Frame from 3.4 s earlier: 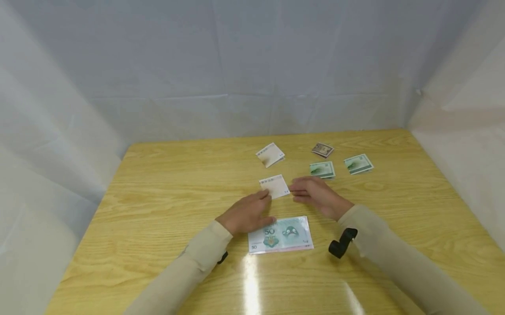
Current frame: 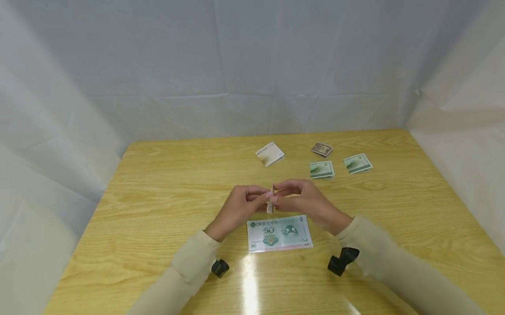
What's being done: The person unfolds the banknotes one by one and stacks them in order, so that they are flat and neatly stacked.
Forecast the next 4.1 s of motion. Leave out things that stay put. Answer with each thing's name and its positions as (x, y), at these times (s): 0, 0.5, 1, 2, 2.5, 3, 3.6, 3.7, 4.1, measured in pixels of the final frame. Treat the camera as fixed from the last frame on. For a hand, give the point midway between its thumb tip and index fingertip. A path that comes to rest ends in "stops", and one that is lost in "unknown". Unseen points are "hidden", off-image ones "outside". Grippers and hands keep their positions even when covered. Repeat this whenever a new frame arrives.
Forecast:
pinkish-brown 20 banknote: (271, 200) (277, 203) (280, 210) (279, 230) stops
left hand: (267, 193) (261, 195) (252, 203) (246, 226) (246, 231) (245, 233) (245, 208) (245, 198) (249, 177)
right hand: (266, 192) (277, 196) (289, 200) (293, 220) (294, 225) (296, 225) (294, 206) (293, 199) (284, 174)

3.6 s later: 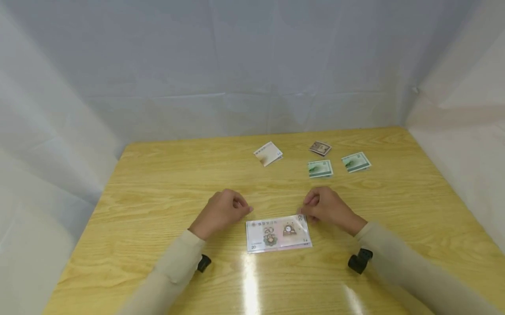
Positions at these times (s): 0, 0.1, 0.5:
left hand: (244, 209) (244, 199) (247, 177)
right hand: (294, 206) (292, 198) (283, 173)

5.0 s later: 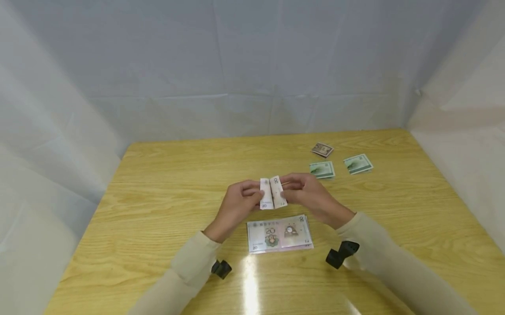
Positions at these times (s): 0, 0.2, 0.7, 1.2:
pinkish-brown 20 banknote: (273, 192) (275, 196) (279, 205) (279, 212)
left hand: (258, 189) (256, 193) (249, 203) (246, 211)
right hand: (271, 187) (277, 188) (292, 194) (296, 203)

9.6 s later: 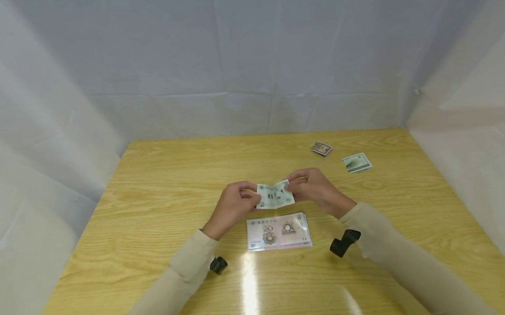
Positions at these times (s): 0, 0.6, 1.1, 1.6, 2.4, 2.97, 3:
green 2 banknote: (275, 195) (276, 202) (276, 214) (278, 227) (278, 231) stops
left hand: (254, 193) (246, 201) (244, 213) (248, 226) (247, 233) (246, 229) (246, 228)
right hand: (277, 183) (288, 191) (290, 204) (291, 216) (291, 220) (299, 209) (300, 207)

